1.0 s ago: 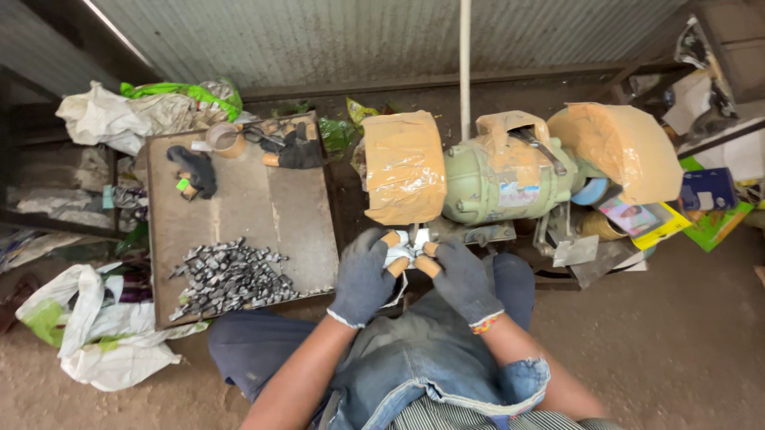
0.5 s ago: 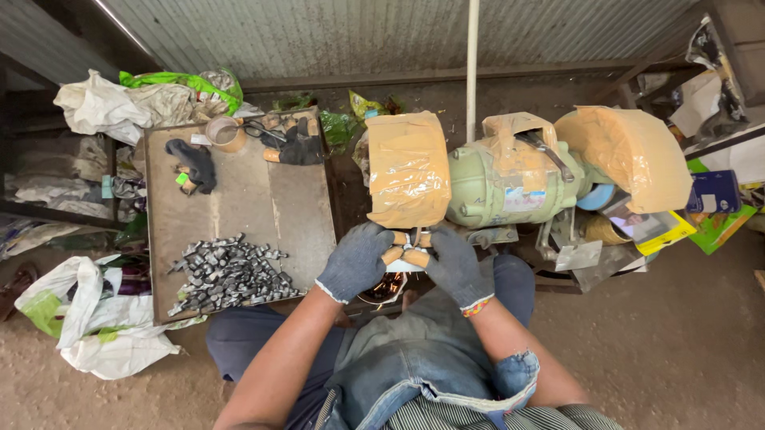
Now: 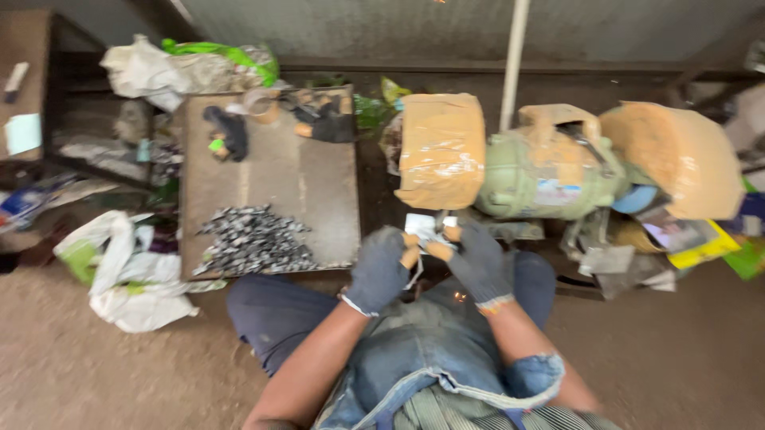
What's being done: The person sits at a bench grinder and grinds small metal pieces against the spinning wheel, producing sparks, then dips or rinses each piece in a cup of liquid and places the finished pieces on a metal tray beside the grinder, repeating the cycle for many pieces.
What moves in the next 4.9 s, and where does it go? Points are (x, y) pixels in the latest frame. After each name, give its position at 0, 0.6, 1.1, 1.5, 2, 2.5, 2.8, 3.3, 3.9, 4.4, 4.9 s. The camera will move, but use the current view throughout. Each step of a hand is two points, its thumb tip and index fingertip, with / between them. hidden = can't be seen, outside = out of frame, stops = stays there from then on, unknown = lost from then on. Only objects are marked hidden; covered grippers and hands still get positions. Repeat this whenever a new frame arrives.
bunch of small metal pieces: (269, 241) (265, 239) (316, 231) (323, 231) stops
small metal piece: hidden hidden hidden hidden (336, 232) (435, 241) (437, 233) (429, 233) hidden hidden hidden
small metal piece: hidden hidden hidden hidden hidden hidden hidden hidden hidden (399, 278) (440, 233)
left hand: (416, 253)/(409, 246) (281, 216)/(235, 227) (350, 220)/(319, 212) (333, 216)/(324, 205) (338, 227)/(339, 215) (424, 247)/(417, 223) (428, 237)/(422, 224) (413, 239)/(416, 227) (326, 250)/(323, 232) (386, 279)/(391, 261) (433, 239)/(432, 222)
right hand: (431, 249)/(443, 235) (447, 294)/(455, 281) (451, 296)/(459, 285) (442, 292)/(451, 280) (417, 289)/(421, 271) (442, 253)/(449, 238) (437, 245)/(444, 230) (429, 241)/(439, 228) (430, 285)/(438, 273) (417, 291)/(421, 261) (439, 243)/(447, 229)

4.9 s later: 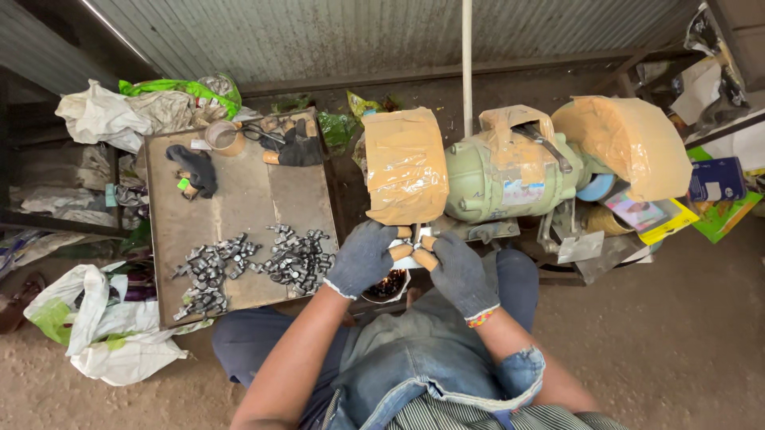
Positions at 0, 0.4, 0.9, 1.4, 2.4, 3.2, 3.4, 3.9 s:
small metal piece: (416, 244) (408, 244) (407, 290) hidden hidden hidden hidden hidden
small metal piece: hidden hidden hidden (318, 264) (409, 243) hidden hidden hidden
left hand: (409, 252)/(406, 235) (391, 253)/(392, 244) (398, 301)/(396, 286) (330, 261)/(314, 245) (395, 253)/(391, 242) (317, 265)/(318, 242) (308, 260)/(301, 245) (403, 258)/(393, 235)
right hand: (417, 254)/(422, 239) (408, 255)/(417, 240) (415, 295)/(422, 280) (409, 297)/(413, 280) (411, 255)/(415, 238) (417, 303)/(424, 294) (412, 304)/(418, 288) (421, 262)/(426, 246)

